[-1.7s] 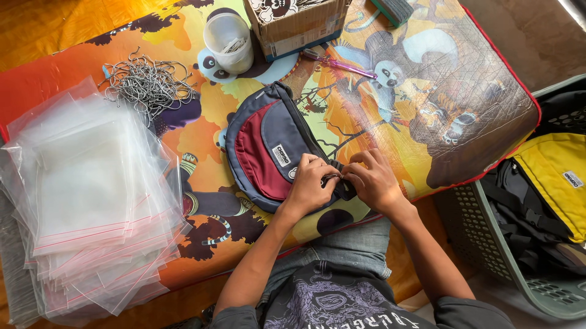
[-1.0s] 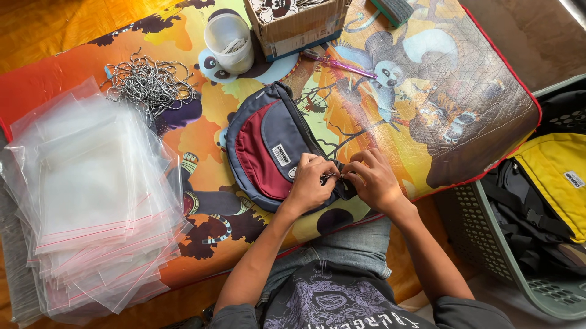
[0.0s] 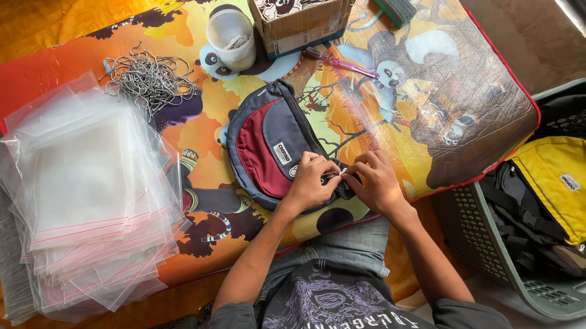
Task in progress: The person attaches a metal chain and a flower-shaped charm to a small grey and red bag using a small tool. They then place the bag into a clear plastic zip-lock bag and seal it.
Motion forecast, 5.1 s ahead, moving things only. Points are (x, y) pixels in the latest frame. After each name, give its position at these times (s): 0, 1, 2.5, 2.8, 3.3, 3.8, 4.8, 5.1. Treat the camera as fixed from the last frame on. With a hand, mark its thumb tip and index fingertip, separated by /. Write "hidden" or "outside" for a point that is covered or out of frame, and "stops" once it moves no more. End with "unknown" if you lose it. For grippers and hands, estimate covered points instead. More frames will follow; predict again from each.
flower-shaped tag with chain: (298, 172) (308, 178) (308, 178) (308, 178) (309, 178) (313, 181) stops
left hand: (339, 179)/(339, 176) (319, 186)/(332, 175) (321, 182)/(330, 152) (314, 184)/(328, 150) (326, 178)/(325, 176) (332, 178)/(331, 178) stops
right hand: (344, 175)/(350, 174) (353, 181)/(355, 182) (339, 174)/(334, 175) (320, 171)/(332, 172) (331, 172)/(332, 174) (336, 174)/(335, 166) (335, 175)/(334, 174) (335, 177)/(332, 176)

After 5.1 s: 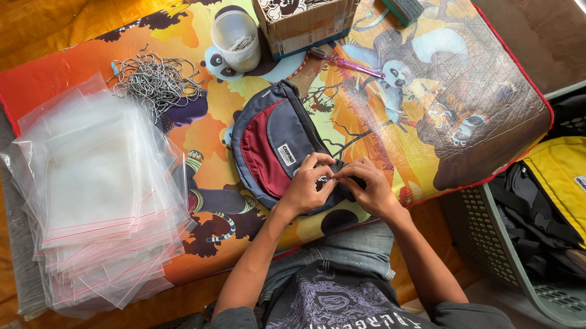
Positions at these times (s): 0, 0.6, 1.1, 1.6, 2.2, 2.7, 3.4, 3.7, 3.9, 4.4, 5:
right hand: (339, 179)/(336, 178) (339, 178)/(335, 180) (338, 179)/(341, 176) (340, 175)/(340, 175) (339, 177)/(341, 180) (340, 180)/(342, 181) (340, 179)/(346, 180) (342, 176)/(348, 178) (341, 177)/(348, 178) (338, 179)/(340, 181) (342, 175)/(346, 179)

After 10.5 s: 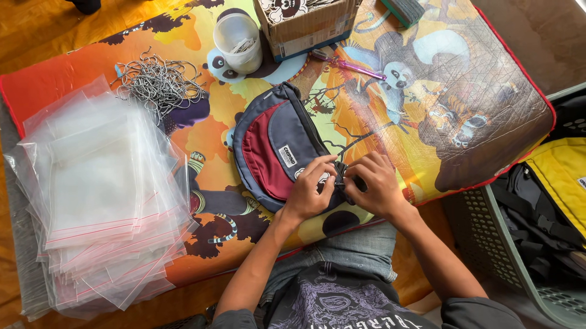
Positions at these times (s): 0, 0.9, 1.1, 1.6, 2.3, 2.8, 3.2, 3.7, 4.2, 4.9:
grey and red waist bag: (280, 149) (282, 163) (293, 157) (393, 134) (408, 115) (339, 158) stops
flower-shaped tag with chain: (318, 181) (307, 189) (294, 191) (345, 134) (375, 88) (360, 117) stops
left hand: (332, 177)/(335, 178) (327, 235)/(320, 200) (298, 233)/(296, 210) (330, 138)/(326, 138) (268, 151)/(268, 140) (130, 260)/(124, 252) (106, 270)/(101, 261) (107, 260)/(95, 254) (139, 229)/(121, 217) (131, 229)/(120, 219)
right hand: (346, 177)/(349, 178) (275, 123)/(274, 87) (309, 122)/(333, 102) (430, 150)/(444, 155) (410, 146)/(437, 136) (163, 242)/(145, 223) (135, 242)/(119, 225) (122, 247)/(105, 227) (154, 228)/(146, 213) (156, 224)/(159, 223)

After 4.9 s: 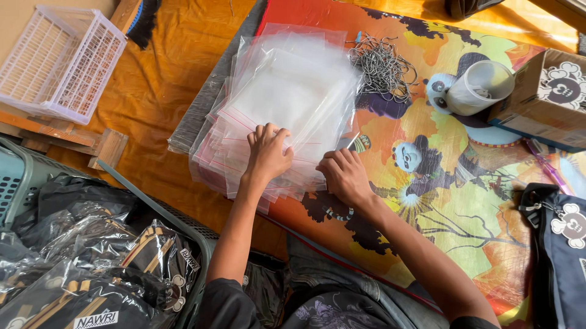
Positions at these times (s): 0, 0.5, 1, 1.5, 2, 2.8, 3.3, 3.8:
small clear plastic bag: hidden (298, 117) (300, 117) (364, 149) (420, 180) (298, 143) (300, 103) hidden
left hand: (289, 150)/(288, 138) (294, 153)/(289, 137) (300, 165)/(293, 141) (298, 164)/(290, 144) (305, 163)/(296, 142) (274, 123)/(275, 106) (269, 113)/(266, 89) (278, 171)/(285, 145)
right hand: (320, 164)/(322, 165) (314, 162)/(317, 157) (317, 162)/(321, 162) (376, 203)/(378, 205) (443, 238)/(443, 235) (329, 185)/(326, 186) (295, 156)/(295, 148) (326, 172)/(320, 161)

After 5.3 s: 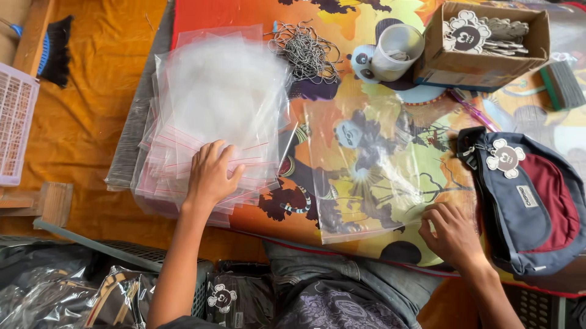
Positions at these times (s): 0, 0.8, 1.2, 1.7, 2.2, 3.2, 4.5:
large clear plastic bag: (366, 172) (385, 157) (401, 165) (407, 169) (395, 176) (396, 179) (399, 180)
slim pink tool: (473, 111) (473, 111) (473, 111) (473, 111) (473, 111) (373, 190) (369, 195)
left hand: (240, 167)/(231, 152) (264, 162)/(265, 151) (369, 206)/(373, 192) (381, 160)/(381, 139) (369, 157)/(370, 132) (357, 151)/(367, 135) (351, 197)/(349, 156)
right hand: (425, 219)/(426, 219) (433, 215)/(436, 216) (436, 223)/(440, 224) (389, 209)/(402, 187) (422, 178)/(427, 167) (391, 204)/(383, 197) (388, 207)/(381, 203)

